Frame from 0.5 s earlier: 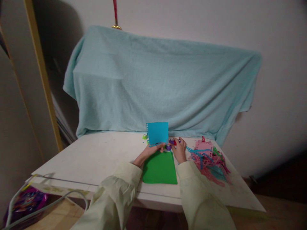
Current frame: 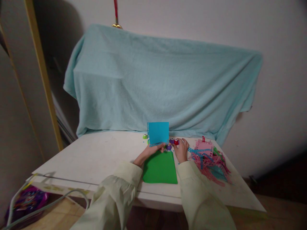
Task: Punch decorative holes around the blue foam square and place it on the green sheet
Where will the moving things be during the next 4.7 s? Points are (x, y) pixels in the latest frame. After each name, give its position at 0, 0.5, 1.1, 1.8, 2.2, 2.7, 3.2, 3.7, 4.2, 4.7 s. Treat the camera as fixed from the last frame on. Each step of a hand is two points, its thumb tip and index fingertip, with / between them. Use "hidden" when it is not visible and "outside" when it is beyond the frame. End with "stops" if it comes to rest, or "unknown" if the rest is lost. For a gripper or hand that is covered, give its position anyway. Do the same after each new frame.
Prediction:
red craft hole punch: (177, 142) (177, 142) (177, 142) (177, 142) (176, 142) (177, 142) (177, 142) (171, 138) (169, 142) (168, 143)
left hand: (166, 144)/(163, 151) (166, 145)/(163, 152) (166, 145)/(163, 152) (166, 145)/(163, 151) (166, 145)/(164, 150) (166, 144)/(164, 151) (162, 139)/(165, 145) (159, 136)/(160, 143) (162, 139)/(161, 148) (164, 141)/(162, 147)
right hand: (175, 143)/(177, 139) (175, 143)/(177, 139) (176, 144)/(177, 139) (176, 143)/(177, 139) (177, 144)/(176, 139) (177, 143)/(177, 140) (177, 142)/(177, 140) (171, 141)/(172, 136) (171, 139)/(169, 140) (169, 140)/(167, 142)

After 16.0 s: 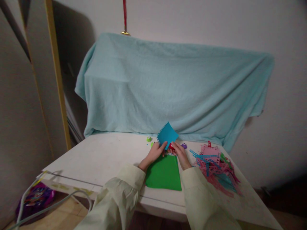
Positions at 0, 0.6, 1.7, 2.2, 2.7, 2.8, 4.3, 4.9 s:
blue foam square: (167, 134) (168, 133) (164, 136) (165, 137) (165, 137) (165, 136) hidden (172, 142)
red craft hole punch: (172, 147) (172, 146) (172, 146) (173, 146) (171, 148) (171, 148) (177, 142) (182, 140)
left hand: (167, 143)/(166, 153) (166, 142)/(166, 152) (171, 150)/(171, 151) (171, 150)/(172, 151) (168, 143)/(167, 142) (168, 143)/(167, 140) unknown
right hand: (173, 143)/(171, 148) (174, 143)/(172, 148) (173, 143)/(172, 147) (174, 141)/(172, 147) (172, 143)/(171, 148) (170, 145)/(169, 148) (178, 145)/(177, 137) (179, 147)/(181, 137)

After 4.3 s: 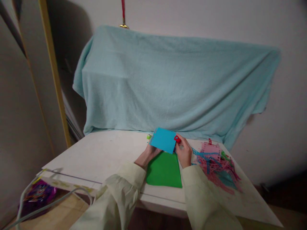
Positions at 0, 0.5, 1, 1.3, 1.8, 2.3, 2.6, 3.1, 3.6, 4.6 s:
blue foam square: hidden (173, 140) (165, 137) (162, 131) (164, 135) (161, 132) (157, 133) (158, 132) (159, 130) (163, 132)
red craft hole punch: (177, 139) (183, 138) (176, 140) (173, 139) (175, 141) (180, 139) (175, 139) (170, 140) stops
right hand: (179, 143)/(178, 135) (179, 145)/(182, 134) (176, 143)/(177, 136) (171, 144)/(174, 136) (172, 143)/(176, 137) (175, 141)/(181, 137) (179, 138)/(175, 137) (169, 144)/(172, 137) (172, 143)/(172, 137) (173, 144)/(172, 143)

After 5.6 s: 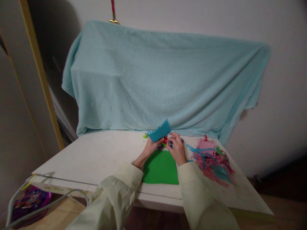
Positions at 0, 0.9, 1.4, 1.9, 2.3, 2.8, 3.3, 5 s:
blue foam square: (160, 131) (157, 129) (153, 128) (151, 127) (156, 129) (154, 130) (159, 128) (154, 129)
red craft hole punch: (165, 140) (164, 138) (163, 137) (163, 136) (166, 139) (173, 136) (169, 140) (174, 138)
left hand: (165, 139)/(163, 136) (163, 138)/(161, 135) (161, 136)/(159, 133) (160, 135)/(159, 131) (161, 135)/(161, 133) (160, 135)/(159, 135) (162, 135)/(161, 131) (164, 136)/(162, 134)
right hand: (169, 143)/(167, 141) (169, 142)/(168, 141) (169, 142)/(167, 141) (174, 139)/(176, 130) (165, 143)/(167, 137) (174, 138)/(173, 134) (172, 140)/(170, 138) (175, 136)/(173, 137)

